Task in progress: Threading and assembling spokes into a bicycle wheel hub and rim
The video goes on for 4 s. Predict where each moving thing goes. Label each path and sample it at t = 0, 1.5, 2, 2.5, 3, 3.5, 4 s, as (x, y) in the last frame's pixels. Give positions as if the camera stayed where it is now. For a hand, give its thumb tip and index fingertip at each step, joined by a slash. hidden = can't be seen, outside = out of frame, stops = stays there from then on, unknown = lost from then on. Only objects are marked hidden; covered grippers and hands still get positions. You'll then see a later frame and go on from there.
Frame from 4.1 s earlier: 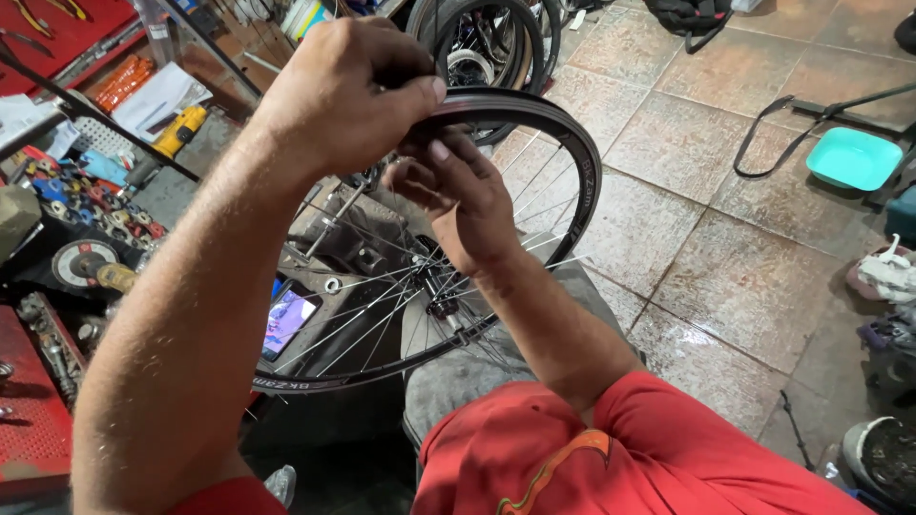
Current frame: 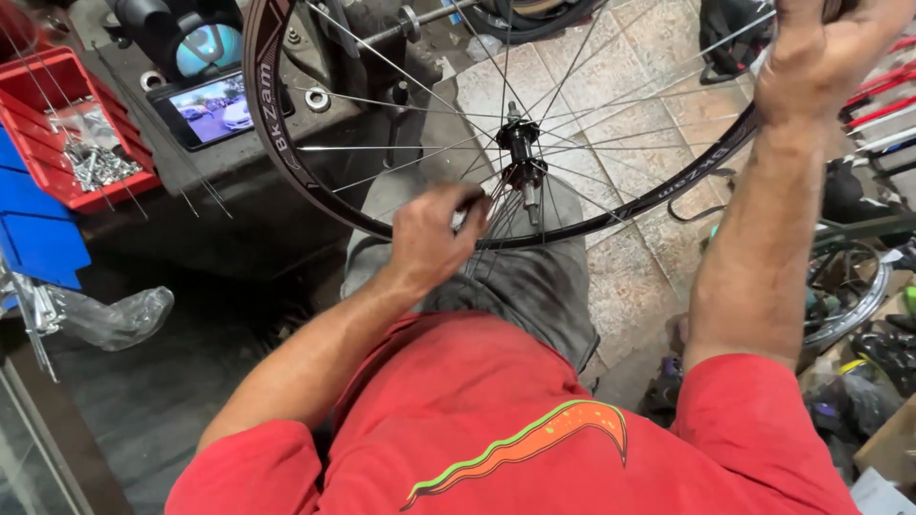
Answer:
black bicycle wheel with hub and spokes: (521, 140) (533, 231) (522, 234) (511, 240) (516, 240) (517, 244) (534, 247)
left hand: (485, 202)/(480, 187) (504, 257)/(517, 245) (483, 269)/(488, 246) (483, 266)/(490, 247) (500, 268)/(506, 259) (505, 272)/(505, 263) (504, 265)/(516, 256)

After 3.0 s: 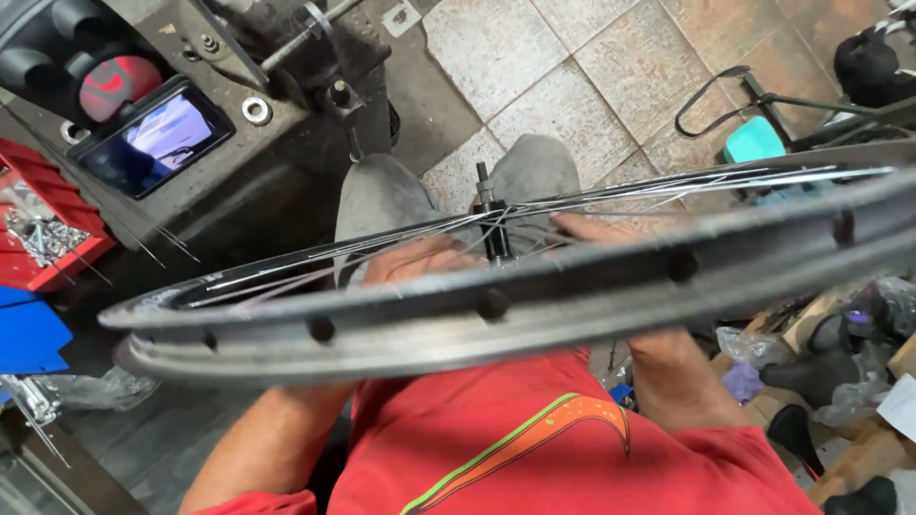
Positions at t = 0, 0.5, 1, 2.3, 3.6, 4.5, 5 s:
black bicycle wheel with hub and spokes: (497, 236) (496, 244) (518, 241) (503, 195) (538, 182) (468, 198) (464, 204)
left hand: (478, 283)/(485, 270) (485, 284)/(485, 273) (485, 273)/(497, 260) (514, 243)/(520, 226) (733, 167)/(715, 167) (743, 189)/(714, 181) (753, 186)/(746, 173)
right hand: (554, 261)/(571, 224) (542, 247)/(557, 230) (575, 241)/(588, 228) (568, 199)/(573, 189) (757, 167)/(788, 140) (765, 190)/(783, 153) (773, 194)/(791, 157)

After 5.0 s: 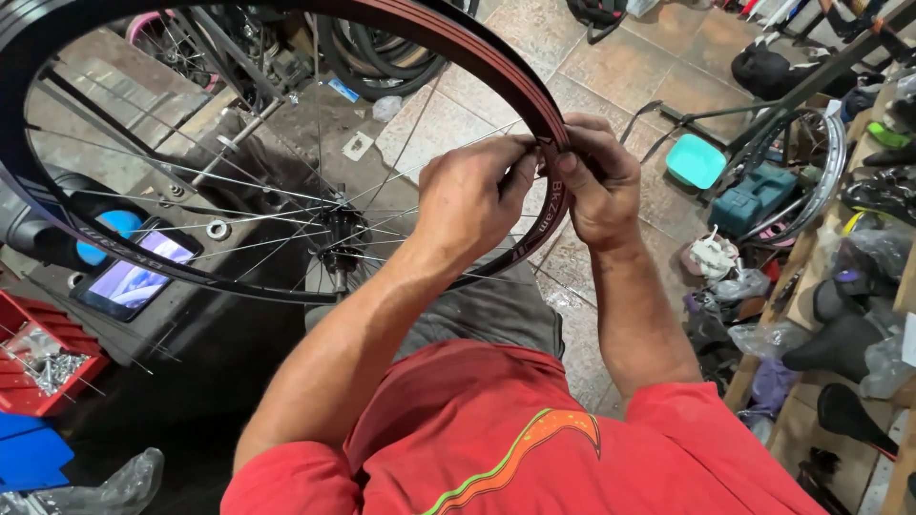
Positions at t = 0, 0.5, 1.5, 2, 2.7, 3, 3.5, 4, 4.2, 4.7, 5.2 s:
black bicycle wheel with hub and spokes: (335, 229) (336, 229) (330, 238) (329, 236) (327, 247) (327, 252) (355, 230) (370, 191) (365, 189) (317, 203) (346, 194)
left hand: (535, 156)/(534, 150) (540, 154)/(536, 146) (535, 163)/(532, 150) (536, 170)/(535, 139) (524, 188)/(530, 165) (482, 228)/(503, 211) (140, 208)/(134, 206) (210, 225)/(216, 227) (209, 232)/(219, 229) (175, 236)/(189, 234) (288, 307)/(280, 285)
right hand: (559, 158)/(559, 131) (560, 156)/(562, 127) (569, 156)/(566, 131) (571, 159)/(570, 130) (571, 158)/(570, 131) (579, 152)/(577, 142) (599, 138)/(605, 116) (567, 92)/(576, 73) (548, 87)/(569, 65) (266, 234)/(228, 209) (241, 242)/(248, 230)

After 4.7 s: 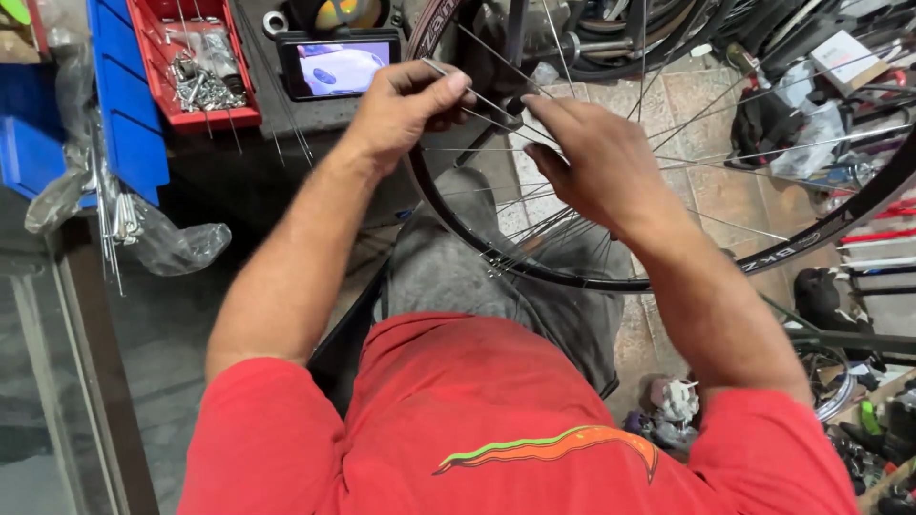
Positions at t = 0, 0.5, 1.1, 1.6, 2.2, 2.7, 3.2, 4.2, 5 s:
left hand: (463, 82)/(466, 88) (438, 202)/(441, 176) (471, 213)/(462, 207) (475, 209)/(470, 200) (384, 174)/(381, 163) (401, 177)/(402, 160) (423, 191)/(420, 137) (269, 101)/(252, 96) (313, 147)/(281, 123)
right hand: (536, 149)/(530, 101) (494, 131)/(503, 125) (492, 139)/(494, 131) (489, 129)/(488, 121) (486, 113)/(507, 120) (487, 108)/(509, 115) (476, 130)/(495, 135) (479, 138)/(494, 147) (478, 142)/(487, 145)

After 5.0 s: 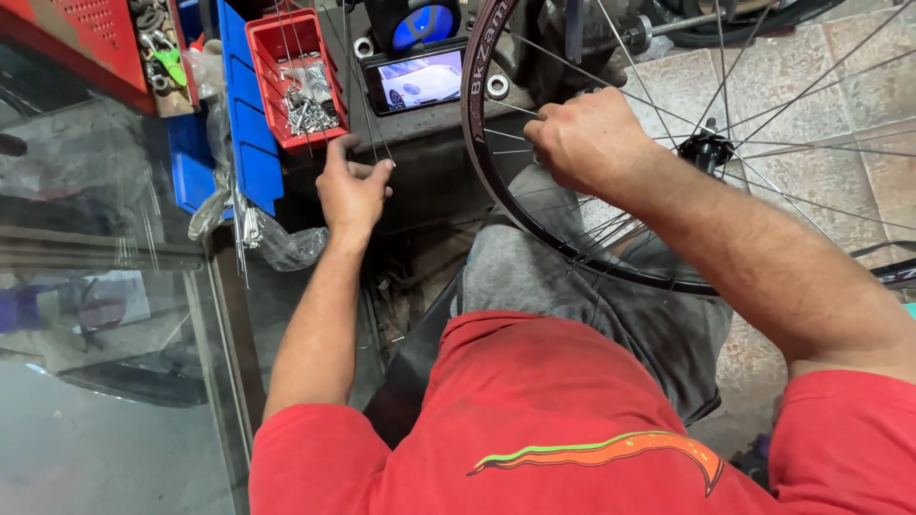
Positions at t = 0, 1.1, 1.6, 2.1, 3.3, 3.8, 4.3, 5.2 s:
black bicycle wheel with hub and spokes: (704, 152) (701, 153) (713, 162) (734, 202) (757, 239) (763, 238) (783, 247) (849, 314)
loose metal spoke used as a nipple driver: hidden (400, 110) (401, 106) (420, 133) (406, 165) (406, 166) (411, 157) (393, 247)
left hand: (388, 162)/(363, 143) (428, 120)/(429, 114) (441, 113)/(442, 110) (453, 148)/(454, 141) (451, 169)/(468, 178) (451, 169)/(468, 177) (458, 167)/(476, 173) (501, 252)/(517, 249)
right hand: (540, 147)/(551, 149) (533, 149)/(547, 147) (549, 156)/(553, 153) (583, 196)/(577, 195) (586, 226)/(591, 231) (593, 220)/(601, 233) (599, 228)/(583, 219) (568, 277)/(578, 278)

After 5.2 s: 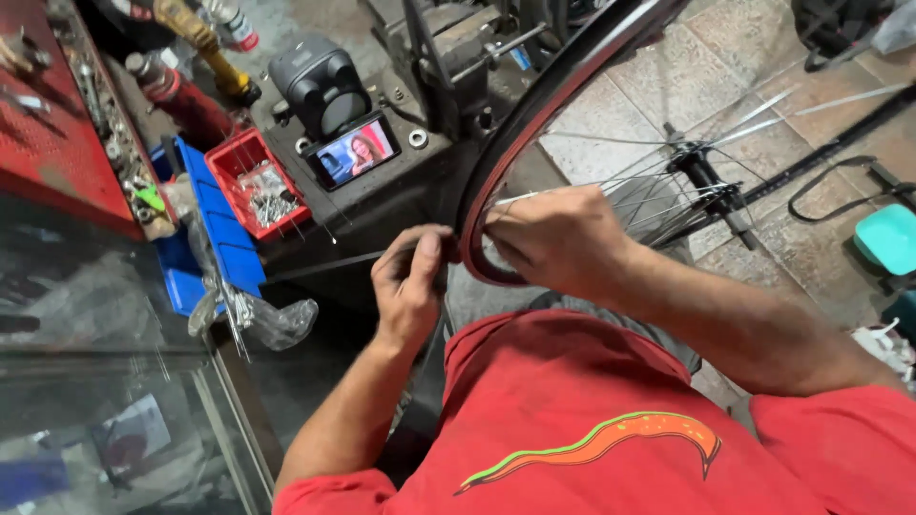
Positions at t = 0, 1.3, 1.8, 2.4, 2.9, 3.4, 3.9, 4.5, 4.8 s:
black bicycle wheel with hub and spokes: (694, 172) (804, 172) (805, 173) (788, 158) (768, 154) (771, 154) (764, 159) (772, 157) (773, 156)
loose metal spoke used as a nipple driver: (348, 260) (398, 336) (407, 337) (390, 334) (388, 342) (392, 336) (381, 342) (369, 337) (369, 343)
left hand: (434, 236)/(450, 232) (493, 300)/(486, 293) (507, 294)/(497, 285) (509, 294)/(498, 282) (493, 286)/(495, 276) (486, 303)/(472, 291) (491, 300)/(480, 288) (465, 300)/(449, 284) (465, 299)/(455, 298)
right hand: (492, 235)/(501, 233) (589, 286)/(568, 271) (596, 284)/(566, 272) (579, 282)/(558, 265) (552, 265)/(544, 251) (551, 265)/(549, 263) (556, 275)/(544, 266) (553, 276)/(554, 276) (554, 274)/(555, 274)

